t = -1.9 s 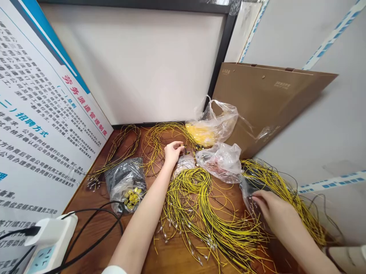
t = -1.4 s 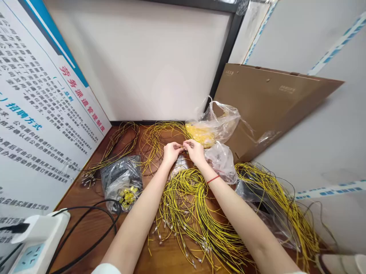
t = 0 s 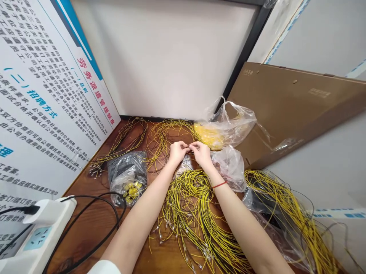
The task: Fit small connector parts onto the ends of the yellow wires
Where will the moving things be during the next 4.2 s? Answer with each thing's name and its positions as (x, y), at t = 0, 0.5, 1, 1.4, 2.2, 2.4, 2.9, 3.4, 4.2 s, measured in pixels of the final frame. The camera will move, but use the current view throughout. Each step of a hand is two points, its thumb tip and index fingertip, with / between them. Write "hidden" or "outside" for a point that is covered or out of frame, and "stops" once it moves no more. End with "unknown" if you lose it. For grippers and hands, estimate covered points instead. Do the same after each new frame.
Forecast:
right hand: (190, 146)/(189, 147) (189, 147)/(188, 148) (191, 147)/(188, 148) (192, 146)/(189, 146) (198, 141)/(193, 140) (216, 145)/(210, 143) (266, 218)/(262, 215) (264, 212)/(261, 216) (196, 147)/(193, 143)

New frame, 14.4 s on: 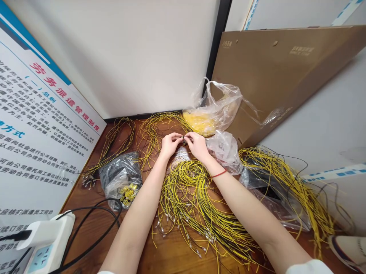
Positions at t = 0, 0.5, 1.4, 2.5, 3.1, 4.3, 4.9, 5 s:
left hand: (183, 139)/(183, 137) (182, 140)/(184, 138) (191, 145)/(192, 142) (190, 145)/(192, 144) (196, 151)/(195, 149) (190, 145)/(193, 143) (192, 146)/(193, 147) (192, 146)/(192, 147)
right hand: (185, 138)/(184, 140) (185, 139)/(183, 142) (200, 142)/(198, 144) (197, 145)/(195, 146) (200, 145)/(198, 146) (199, 143)/(198, 144) (198, 145)/(196, 148) (198, 145)/(196, 148)

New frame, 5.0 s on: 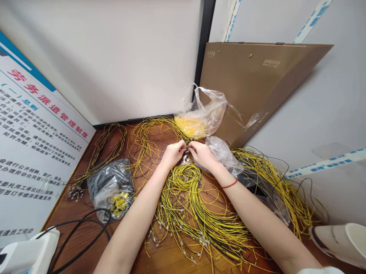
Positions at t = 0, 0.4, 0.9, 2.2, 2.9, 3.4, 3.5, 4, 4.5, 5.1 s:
small black connector cap: hidden hidden hidden hidden (187, 147) (187, 147) (187, 148) (190, 141) (189, 151) (253, 193)
right hand: (189, 148)/(187, 151) (188, 148)/(187, 151) (188, 148)/(187, 151) (188, 148)/(186, 152) (188, 148)/(185, 147) (188, 149)/(185, 149) (189, 148)/(186, 149) (189, 142)/(189, 144) (188, 151)/(188, 155) (259, 198)/(251, 196)

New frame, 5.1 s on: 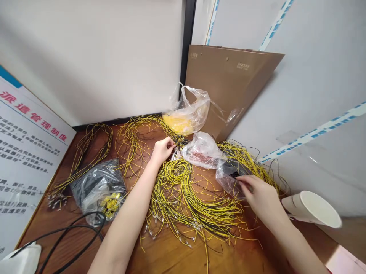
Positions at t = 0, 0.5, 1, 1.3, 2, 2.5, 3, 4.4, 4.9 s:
small black connector cap: hidden hidden hidden hidden (204, 148) (175, 142) stops
right hand: (241, 182)/(235, 181) (229, 165)/(231, 170) (233, 166)/(228, 162) (234, 167)/(230, 164) (205, 152)/(202, 150) (176, 143)/(174, 142) (177, 144)/(173, 145) stops

